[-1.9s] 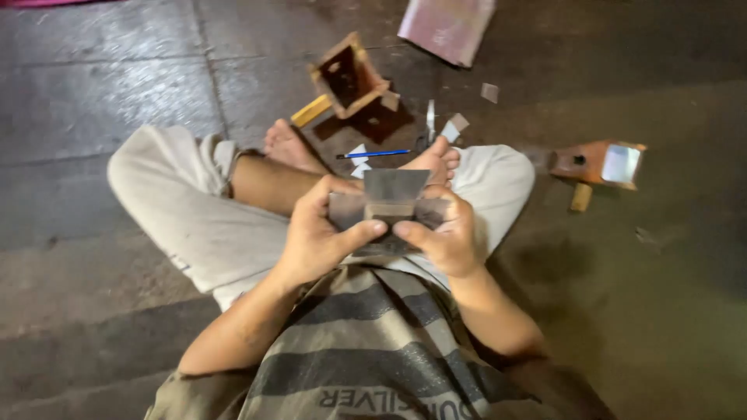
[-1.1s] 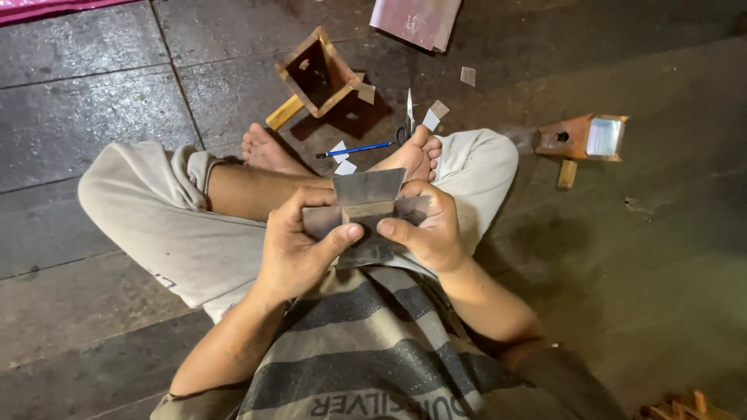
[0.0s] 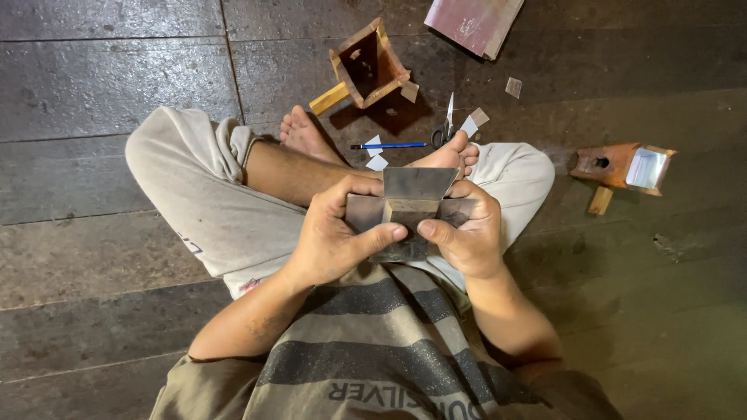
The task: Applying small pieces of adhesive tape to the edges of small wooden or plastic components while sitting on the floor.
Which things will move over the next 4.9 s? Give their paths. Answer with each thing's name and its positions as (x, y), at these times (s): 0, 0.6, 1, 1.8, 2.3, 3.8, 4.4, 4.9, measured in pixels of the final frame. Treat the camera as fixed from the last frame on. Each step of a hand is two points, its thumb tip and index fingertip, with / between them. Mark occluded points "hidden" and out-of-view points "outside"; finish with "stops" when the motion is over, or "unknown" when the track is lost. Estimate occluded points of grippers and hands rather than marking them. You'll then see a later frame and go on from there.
left hand: (408, 228)/(393, 189) (406, 227)/(396, 185) (404, 233)/(398, 200) (401, 177)/(358, 76) (408, 209)/(356, 129) (411, 230)/(400, 192) (409, 229)/(400, 194) (409, 228)/(403, 204)
right hand: (413, 229)/(437, 202) (414, 230)/(438, 198) (413, 235)/(438, 207) (442, 183)/(463, 196) (424, 196)/(444, 157) (418, 222)/(448, 188) (421, 220)/(448, 182) (427, 222)/(444, 203)

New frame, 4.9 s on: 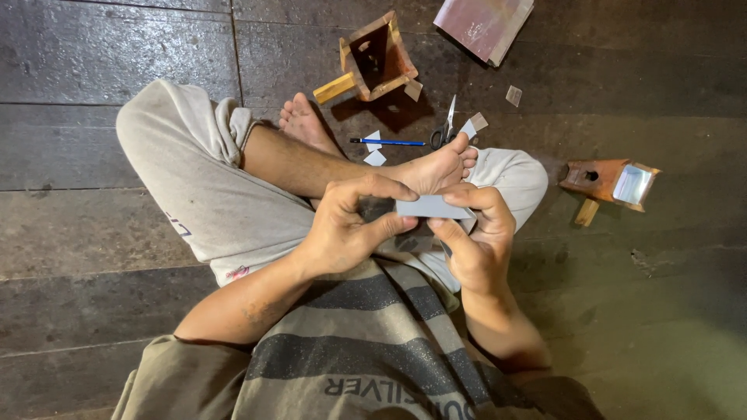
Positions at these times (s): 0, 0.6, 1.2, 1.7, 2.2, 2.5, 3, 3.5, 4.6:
left hand: (417, 220)/(414, 195) (418, 202)/(404, 113) (426, 216)/(411, 170) (427, 216)/(417, 177) (427, 217)/(420, 178) (427, 218)/(422, 181) (422, 213)/(419, 191) (427, 187)/(398, 118) (429, 194)/(423, 126)
right hand: (432, 216)/(451, 199) (434, 193)/(452, 195) (423, 205)/(445, 179) (428, 208)/(450, 186) (431, 205)/(456, 169) (434, 205)/(459, 175) (431, 207)/(450, 196) (446, 181)/(472, 183) (439, 187)/(466, 163)

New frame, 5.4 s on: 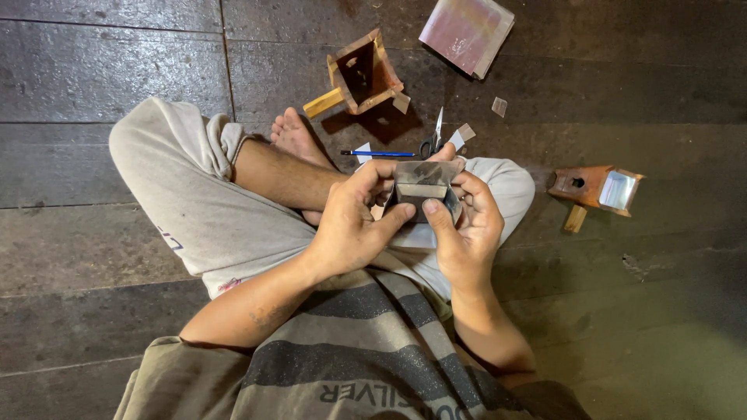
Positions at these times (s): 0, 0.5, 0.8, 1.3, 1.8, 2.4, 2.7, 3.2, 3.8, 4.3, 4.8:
left hand: (412, 207)/(411, 176) (412, 211)/(413, 196) (407, 195)/(424, 185) (437, 206)/(408, 172) (400, 158)/(389, 147) (399, 191)/(417, 184) (395, 195)/(401, 203) (391, 214)/(400, 212) (401, 216)/(403, 221) (416, 228)/(420, 233) (396, 213)/(402, 208)
right hand: (426, 199)/(449, 178) (427, 203)/(442, 195) (447, 222)/(439, 150) (463, 182)/(424, 145) (443, 221)/(461, 148) (426, 194)/(425, 194) (407, 225)/(448, 195) (419, 218)/(416, 206) (439, 224)/(431, 231) (438, 238)/(444, 228) (430, 238)/(444, 207)

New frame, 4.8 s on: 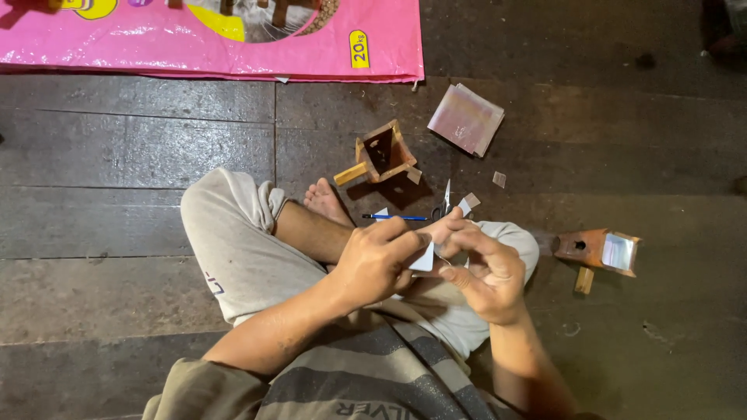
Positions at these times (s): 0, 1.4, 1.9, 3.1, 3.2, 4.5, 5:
left hand: (413, 253)/(417, 248) (424, 258)/(432, 246) (443, 269)/(442, 262) (430, 269)/(436, 257) (429, 273)/(432, 234) (422, 271)/(422, 216) (429, 268)/(439, 269)
right hand: (440, 270)/(451, 244) (438, 257)/(443, 243) (453, 254)/(451, 260) (446, 253)/(439, 259) (449, 255)/(444, 262) (456, 254)/(450, 262) (445, 279)/(448, 264)

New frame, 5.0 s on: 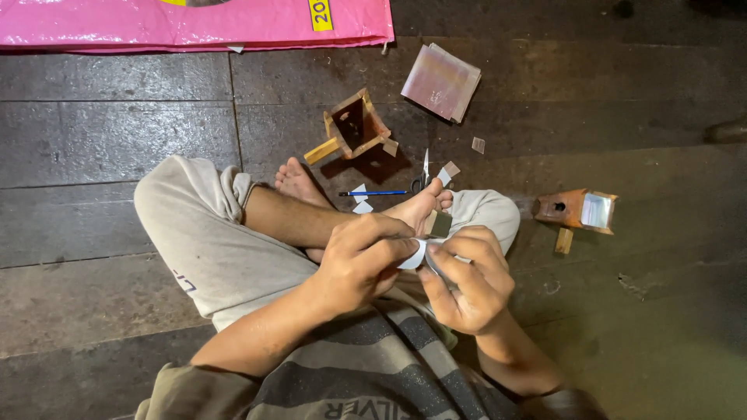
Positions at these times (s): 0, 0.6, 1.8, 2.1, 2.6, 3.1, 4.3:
left hand: (407, 253)/(418, 252) (387, 242)/(384, 226) (382, 236)/(387, 235) (383, 231)/(390, 235) (385, 233)/(387, 238) (387, 220)/(393, 222) (409, 256)/(404, 243)
right hand: (424, 264)/(426, 247) (414, 249)/(458, 222) (399, 247)/(401, 229) (406, 252)/(409, 230) (414, 251)/(410, 239) (419, 246)/(426, 201) (427, 240)/(421, 246)

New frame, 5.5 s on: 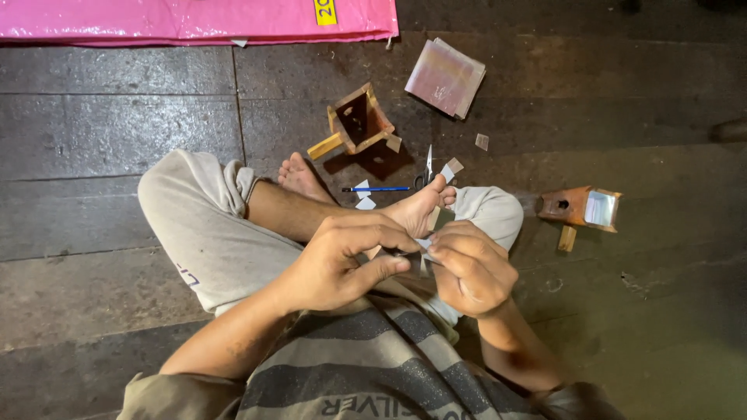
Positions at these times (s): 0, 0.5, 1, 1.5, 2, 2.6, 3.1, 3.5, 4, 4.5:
left hand: (412, 262)/(419, 254) (408, 269)/(406, 240) (405, 278)/(410, 246) (426, 271)/(430, 237) (414, 243)/(407, 254) (394, 239)/(407, 220) (389, 230)/(400, 229) (396, 238)/(394, 243) (386, 241)/(387, 236) (390, 233)/(389, 240)
right hand: (437, 237)/(427, 249) (436, 242)/(427, 257) (435, 249)/(428, 265) (442, 242)/(439, 249) (428, 248)/(422, 245) (426, 234)/(419, 240) (401, 252)/(419, 236) (410, 240)/(412, 241) (406, 249)/(411, 226) (417, 262)/(423, 219)

